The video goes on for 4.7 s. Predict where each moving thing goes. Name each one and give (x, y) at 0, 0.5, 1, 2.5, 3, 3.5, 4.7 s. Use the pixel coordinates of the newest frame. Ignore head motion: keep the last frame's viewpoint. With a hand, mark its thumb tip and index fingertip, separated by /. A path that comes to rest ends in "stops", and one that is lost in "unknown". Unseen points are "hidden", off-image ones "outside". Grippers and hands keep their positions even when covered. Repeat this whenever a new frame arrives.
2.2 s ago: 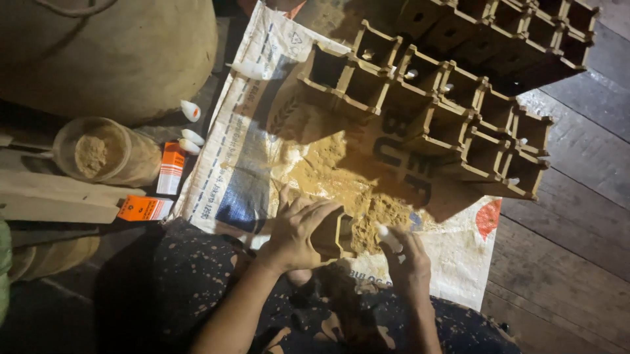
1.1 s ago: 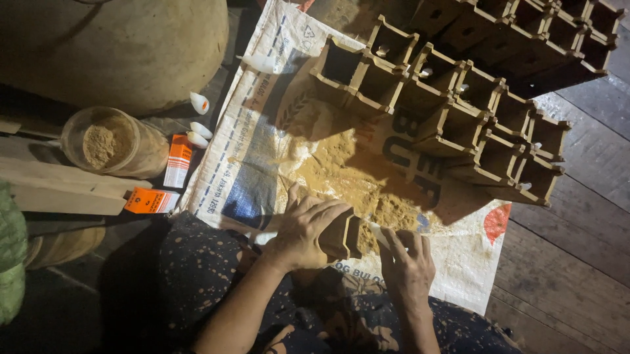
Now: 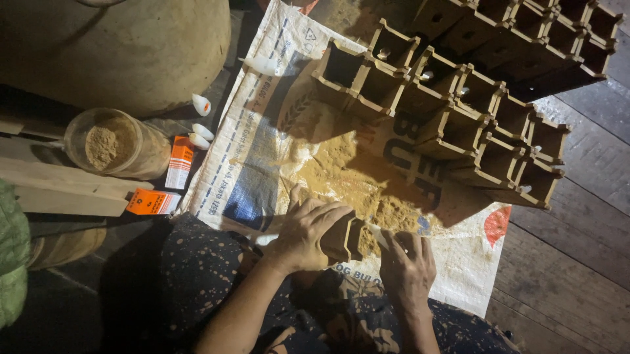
small open-ended wooden box: (343, 238) (343, 235) (344, 233) (346, 224) (353, 221) (349, 221) (349, 230)
small white glue bottle with orange label: (381, 239) (394, 239) (392, 236) (414, 232) (405, 223) (398, 221) (403, 231)
left hand: (346, 251)/(350, 207) (342, 248)/(350, 206) (339, 247)/(343, 199) (344, 240)/(338, 191) (350, 239)/(340, 187) (345, 241)/(340, 191) (339, 240)/(336, 195)
right hand: (384, 243)/(385, 232) (395, 239)/(398, 232) (396, 236)/(397, 228) (409, 233)/(422, 227) (410, 229)/(416, 218) (404, 223)/(406, 217) (412, 232)/(415, 225)

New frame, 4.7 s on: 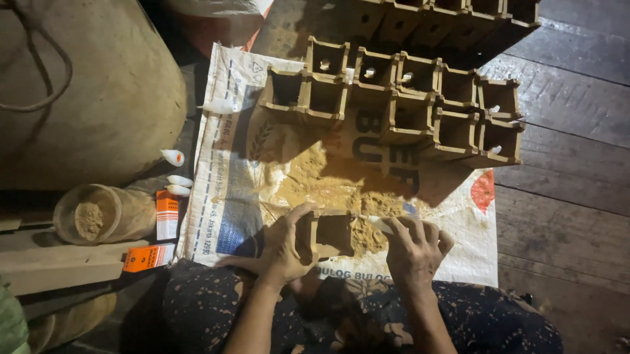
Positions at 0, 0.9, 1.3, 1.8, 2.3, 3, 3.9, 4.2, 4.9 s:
small open-ended wooden box: (326, 236) (322, 227) (313, 212) (323, 217) (316, 223) (312, 223) (323, 222) stops
small white glue bottle with orange label: (382, 225) (415, 215) (423, 212) stops
left hand: (321, 248)/(304, 206) (330, 250)/(306, 202) (325, 235)/(286, 187) (328, 239)/(305, 191) (328, 242)/(300, 195) (315, 237)/(291, 195) (328, 240)/(307, 193) (322, 244)/(304, 193) (321, 244)/(306, 195)
right hand: (387, 224)/(387, 217) (414, 219)/(421, 210) (375, 231)/(379, 217) (369, 232)/(370, 230) (333, 243)/(332, 240) (335, 248)/(324, 238) (383, 237)/(373, 229) (369, 236)/(369, 234) (352, 238)/(358, 230)

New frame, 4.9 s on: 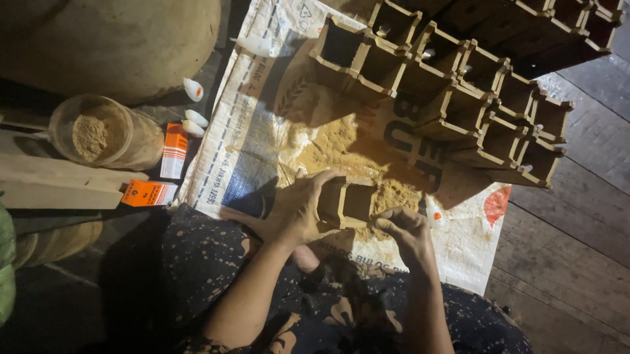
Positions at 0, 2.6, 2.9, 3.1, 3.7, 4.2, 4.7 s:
small white glue bottle with orange label: (433, 211) (433, 211) (433, 211) (436, 213) (435, 220) (402, 247) (394, 247)
left hand: (338, 224)/(338, 172) (301, 211)/(331, 171) (357, 221)/(336, 177) (334, 223)/(340, 176) (333, 216)/(335, 172) (344, 223)/(334, 171) (342, 222)/(332, 170)
right hand: (370, 223)/(376, 217) (360, 200)/(352, 187) (397, 211)/(398, 204) (437, 217)/(448, 210) (426, 226)/(439, 218) (395, 256)/(406, 244) (391, 254)/(400, 242)

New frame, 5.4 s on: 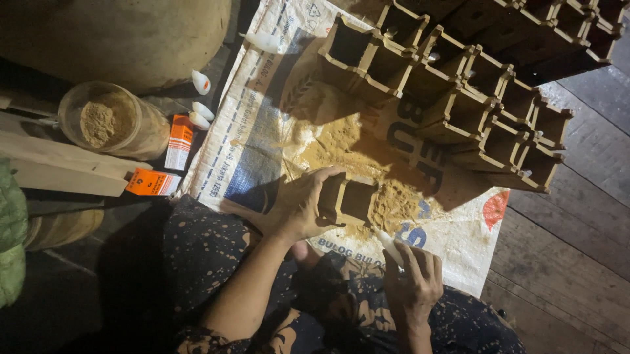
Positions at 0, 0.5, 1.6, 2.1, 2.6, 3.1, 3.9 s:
small white glue bottle with orange label: (392, 248) (390, 247) (394, 248) (392, 250) (388, 244) (385, 242) (363, 238)
left hand: (350, 224)/(339, 169) (350, 221)/(338, 169) (347, 223)/(339, 170) (352, 221)/(339, 169) (343, 221)/(338, 167) (350, 221)/(340, 167) (338, 205)/(337, 168)
right hand: (389, 252)/(398, 242) (390, 252)/(396, 244) (394, 249)/(398, 244) (394, 249)/(399, 245) (390, 248)/(397, 243) (382, 244)/(392, 237) (367, 240)/(370, 229)

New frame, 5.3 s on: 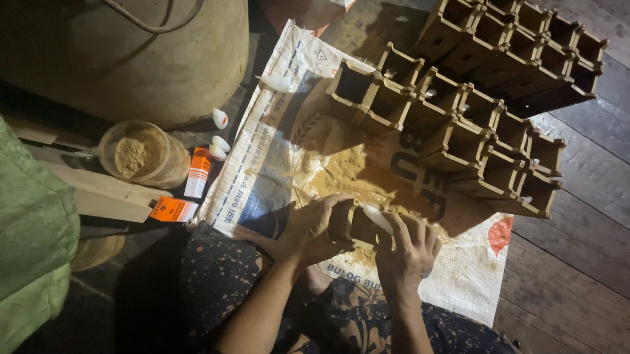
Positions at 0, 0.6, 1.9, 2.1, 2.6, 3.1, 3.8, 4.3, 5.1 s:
small open-ended wooden box: (355, 224) (355, 225) (357, 224) (357, 226) (349, 215) (317, 202) (309, 212) (311, 217) (365, 233)
small white glue bottle with orange label: (378, 218) (381, 219) (407, 223) (448, 240) (457, 263) stops
left hand: (359, 243)/(346, 192) (344, 219)/(343, 192) (359, 245)/(345, 189) (357, 248)/(349, 194) (351, 247)/(342, 194) (288, 202)/(293, 186) (283, 197)/(298, 189) (291, 202)/(309, 199) (308, 209)/(321, 211)
right hand: (385, 226)/(388, 213) (387, 221)/(389, 214) (401, 225)/(415, 222) (442, 247)/(453, 237) (454, 262)/(469, 262) (446, 250)/(462, 258) (448, 254)/(460, 261) (448, 253)/(470, 265) (362, 260)/(401, 227)

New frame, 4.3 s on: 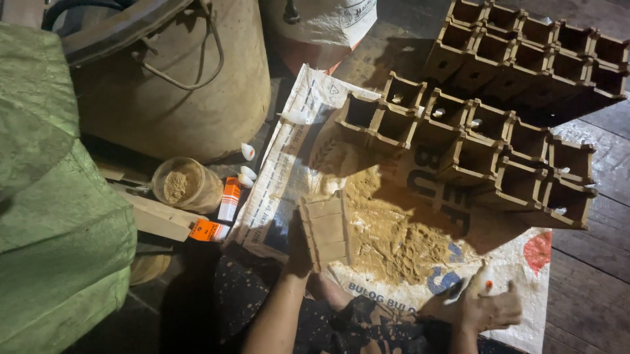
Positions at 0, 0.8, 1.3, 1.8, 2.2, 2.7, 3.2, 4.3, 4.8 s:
small open-ended wooden box: (326, 231) (373, 242) (368, 249) (367, 236) (369, 232) (373, 232) (369, 234) (375, 236) (377, 237)
left hand: (307, 217)/(324, 215) (318, 220)/(332, 223) (358, 252)/(357, 238) (354, 244)/(349, 230) (352, 242)/(343, 225) (361, 242)/(359, 237) (367, 249)/(369, 239) (367, 244)/(362, 239) (368, 245)/(362, 233)
right hand: (478, 270)/(505, 282) (374, 269)/(406, 234) (376, 274)/(393, 234) (411, 263)/(420, 249) (405, 268)/(403, 266) (402, 243)/(406, 247) (372, 234)/(368, 233) (420, 247)/(419, 235) (423, 247)/(423, 253)

